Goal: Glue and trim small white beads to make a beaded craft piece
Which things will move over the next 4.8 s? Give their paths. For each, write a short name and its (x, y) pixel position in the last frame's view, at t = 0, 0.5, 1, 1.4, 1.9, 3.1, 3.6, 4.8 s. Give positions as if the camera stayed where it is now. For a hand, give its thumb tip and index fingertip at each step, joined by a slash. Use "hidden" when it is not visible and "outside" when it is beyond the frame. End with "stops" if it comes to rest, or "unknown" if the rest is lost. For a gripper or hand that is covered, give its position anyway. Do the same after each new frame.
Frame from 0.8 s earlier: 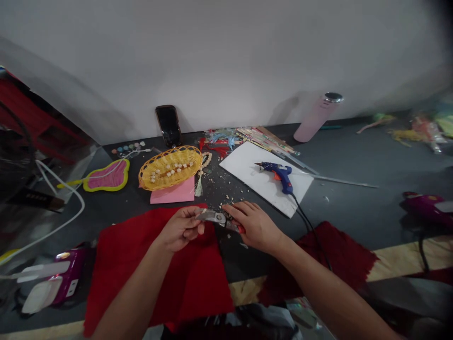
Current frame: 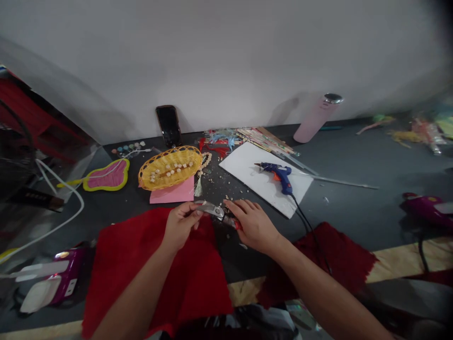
red-handled metal shears: (228, 218) (228, 224) (227, 219) (229, 224) (228, 220) (229, 221) (230, 222) (240, 198)
short wooden stick: (202, 204) (203, 211) (203, 204) (203, 213) (204, 206) (205, 206) (204, 210) (209, 213)
left hand: (204, 211)/(202, 212) (201, 218)/(200, 217) (204, 211)/(206, 210) (202, 222)/(202, 220) (204, 212)/(206, 211) (205, 213)/(207, 212) (206, 217)/(204, 217) (211, 213)/(210, 219)
right hand: (239, 223)/(224, 202) (238, 224)/(223, 208) (239, 222)/(225, 203) (242, 226)/(222, 208) (238, 222)/(226, 206) (239, 224)/(226, 207) (241, 223)/(224, 205) (240, 207)/(243, 188)

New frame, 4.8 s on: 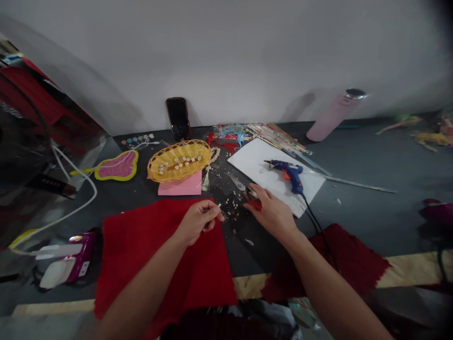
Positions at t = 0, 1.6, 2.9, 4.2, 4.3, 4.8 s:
short wooden stick: (217, 207) (174, 222) (223, 199) (224, 207) stops
left hand: (220, 207)/(218, 213) (182, 201)/(186, 204) (225, 204)/(224, 202) (226, 209)/(226, 206) (227, 210)/(225, 208) (223, 209)/(222, 208)
right hand: (248, 203)/(252, 184) (124, 174)/(127, 170) (233, 200)/(232, 193) (231, 207)/(227, 208) (230, 208)/(227, 208) (233, 203)/(229, 203)

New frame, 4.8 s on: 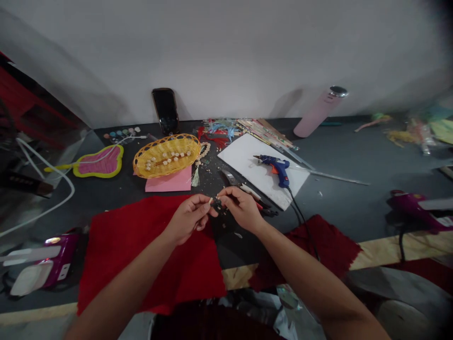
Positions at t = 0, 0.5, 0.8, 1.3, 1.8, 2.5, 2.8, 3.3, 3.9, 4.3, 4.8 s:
short wooden stick: (210, 201) (210, 207) (211, 207) (209, 204) (202, 198) (202, 199) (207, 202) (210, 206) stops
small white bead: (218, 197) (213, 203) (213, 204) (213, 205) (217, 202) (218, 202) (215, 202) (213, 204) (211, 207) stops
left hand: (212, 204)/(211, 203) (212, 210)/(208, 209) (212, 210)/(208, 211) (210, 207)/(208, 209) (202, 202)/(205, 193) (203, 203)/(205, 200) (206, 205)/(208, 204) (209, 209)/(214, 208) (209, 210)/(213, 217) (210, 213)/(212, 221) (209, 212)/(213, 215)
right hand: (223, 198)/(218, 198) (215, 206)/(211, 205) (215, 206)/(211, 206) (215, 207)/(213, 209) (220, 205)/(218, 206) (220, 206)/(219, 205) (218, 202)/(217, 198) (216, 203)/(212, 197) (214, 208)/(210, 209) stops

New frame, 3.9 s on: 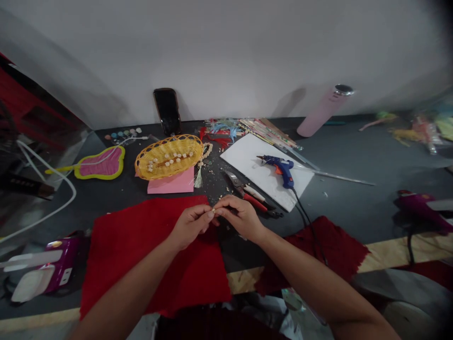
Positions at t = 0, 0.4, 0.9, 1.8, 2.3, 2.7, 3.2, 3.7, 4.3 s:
right hand: (217, 210)/(214, 211) (220, 211)/(214, 211) (219, 212)/(216, 213) (220, 212)/(219, 218) (218, 215)/(212, 209) stops

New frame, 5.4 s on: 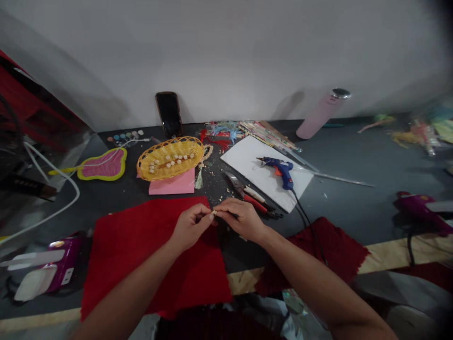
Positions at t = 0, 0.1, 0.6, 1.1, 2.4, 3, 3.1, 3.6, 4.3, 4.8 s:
short wooden stick: (213, 212) (213, 211) (203, 201) (206, 204) (210, 209) (209, 213) (209, 213) (205, 210) (200, 204) (198, 202)
left hand: (214, 215)/(213, 219) (213, 214)/(212, 217) (204, 203)/(203, 209) (207, 206)/(205, 211) (212, 213)/(212, 214) (214, 215)/(212, 219) (213, 216)/(212, 219) (213, 217)/(211, 212) (209, 209)/(206, 210) (205, 208)/(204, 206)
right hand: (219, 213)/(213, 210) (223, 209)/(217, 206) (232, 202)/(223, 200) (226, 208)/(220, 208) (216, 208)/(214, 210) (215, 211)/(214, 215) (214, 212)/(214, 216) (216, 209)/(216, 216) (219, 210)/(213, 213) (249, 203)/(250, 198)

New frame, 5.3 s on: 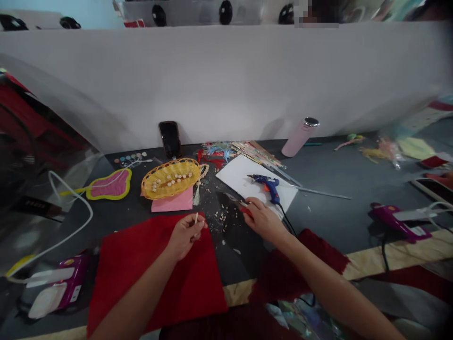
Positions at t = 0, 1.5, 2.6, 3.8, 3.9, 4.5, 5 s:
red-handled metal shears: (243, 205) (235, 221) (231, 225) (232, 227) (232, 227) (241, 203) (241, 205)
short wooden stick: (196, 218) (196, 200) (192, 203) (189, 205) (189, 205) (197, 216) (201, 217)
left hand: (204, 224)/(202, 223) (207, 205)/(202, 202) (205, 208)/(198, 205) (204, 210)/(193, 209) (204, 210)/(194, 209) (209, 220)/(206, 221) (212, 222)/(208, 214)
right hand: (246, 213)/(246, 211) (242, 231)/(233, 225) (239, 237)/(230, 230) (238, 240)/(232, 234) (238, 239)/(232, 233) (242, 215)/(242, 207) (219, 223)/(214, 222)

